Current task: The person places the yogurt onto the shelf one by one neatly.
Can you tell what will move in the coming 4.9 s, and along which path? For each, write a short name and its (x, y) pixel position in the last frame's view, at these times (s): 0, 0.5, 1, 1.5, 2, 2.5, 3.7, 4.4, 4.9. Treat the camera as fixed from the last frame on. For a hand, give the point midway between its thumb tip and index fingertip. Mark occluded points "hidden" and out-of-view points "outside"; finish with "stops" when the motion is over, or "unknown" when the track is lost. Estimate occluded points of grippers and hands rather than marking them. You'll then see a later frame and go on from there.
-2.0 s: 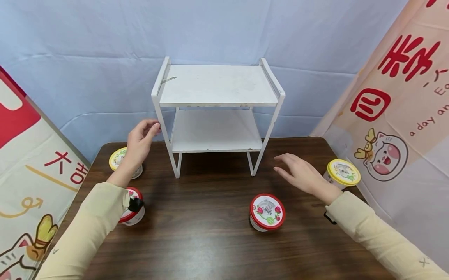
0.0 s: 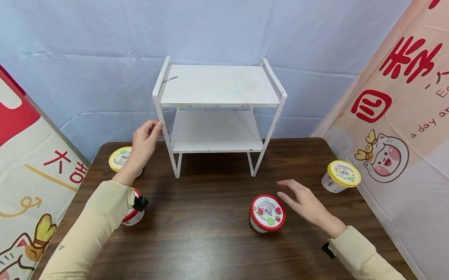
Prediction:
yogurt cup with red lid: (267, 215) (267, 215) (267, 215) (267, 215) (267, 215) (267, 214) (268, 211) (270, 200) (271, 191)
right hand: (282, 189) (282, 194) (280, 200) (279, 207) (278, 213) (277, 216) (276, 212) (278, 202) (280, 193)

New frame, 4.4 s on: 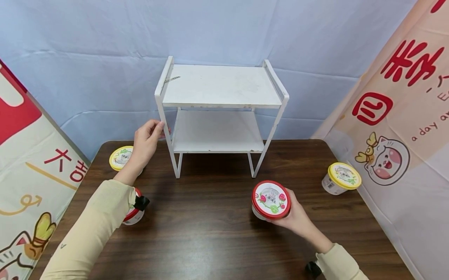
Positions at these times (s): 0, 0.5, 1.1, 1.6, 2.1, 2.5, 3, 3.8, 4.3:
yogurt cup with red lid: (271, 201) (271, 192) (270, 185) (266, 177) (261, 166) (258, 158) (253, 147) (244, 131) (238, 119)
right hand: (279, 203) (281, 194) (278, 188) (274, 178) (270, 167) (267, 160) (262, 149) (253, 132) (248, 120)

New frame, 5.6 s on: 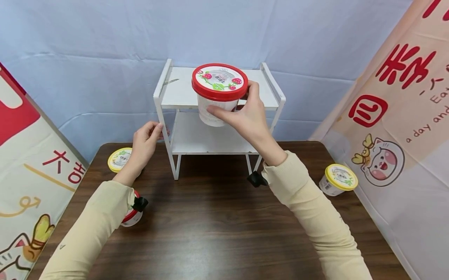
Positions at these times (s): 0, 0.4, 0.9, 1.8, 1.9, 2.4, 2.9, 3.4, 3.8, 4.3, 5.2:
yogurt cup with red lid: (220, 94) (214, 87) (205, 81) (196, 78) (195, 78) (193, 76) (193, 76) (190, 75) stops
right hand: (229, 94) (223, 87) (215, 80) (205, 76) (204, 75) (202, 74) (203, 80) (199, 79) (198, 77) (197, 77) (210, 84)

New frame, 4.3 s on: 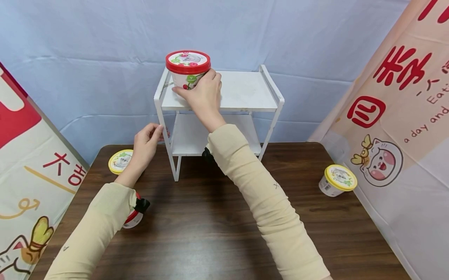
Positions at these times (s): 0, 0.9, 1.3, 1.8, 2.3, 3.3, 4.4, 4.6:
right hand: (197, 79) (210, 86) (212, 98) (211, 122) (217, 144) (237, 171) (267, 183) (273, 182)

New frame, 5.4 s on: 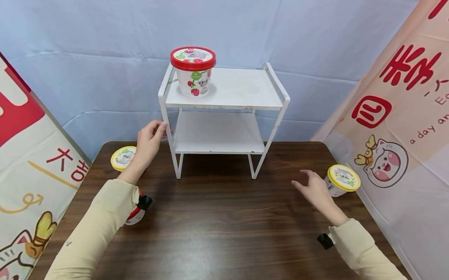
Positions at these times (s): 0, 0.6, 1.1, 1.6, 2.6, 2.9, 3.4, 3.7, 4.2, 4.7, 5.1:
right hand: (301, 176) (322, 173) (338, 172) (347, 174) (354, 181) (352, 185) (350, 184) (347, 182) stops

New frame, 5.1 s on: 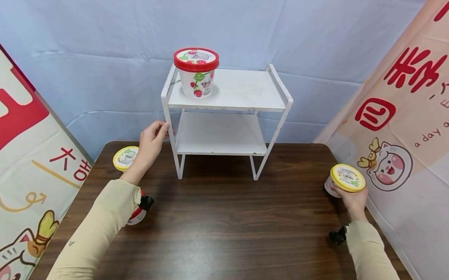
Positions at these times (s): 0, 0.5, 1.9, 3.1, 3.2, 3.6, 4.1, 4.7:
yogurt cup with yellow lid: (345, 180) (342, 178) (320, 175) (301, 177) (299, 177) (294, 178) (288, 179) (278, 180)
right hand: (351, 181) (349, 180) (326, 177) (307, 179) (305, 179) (301, 180) (295, 181) (285, 183)

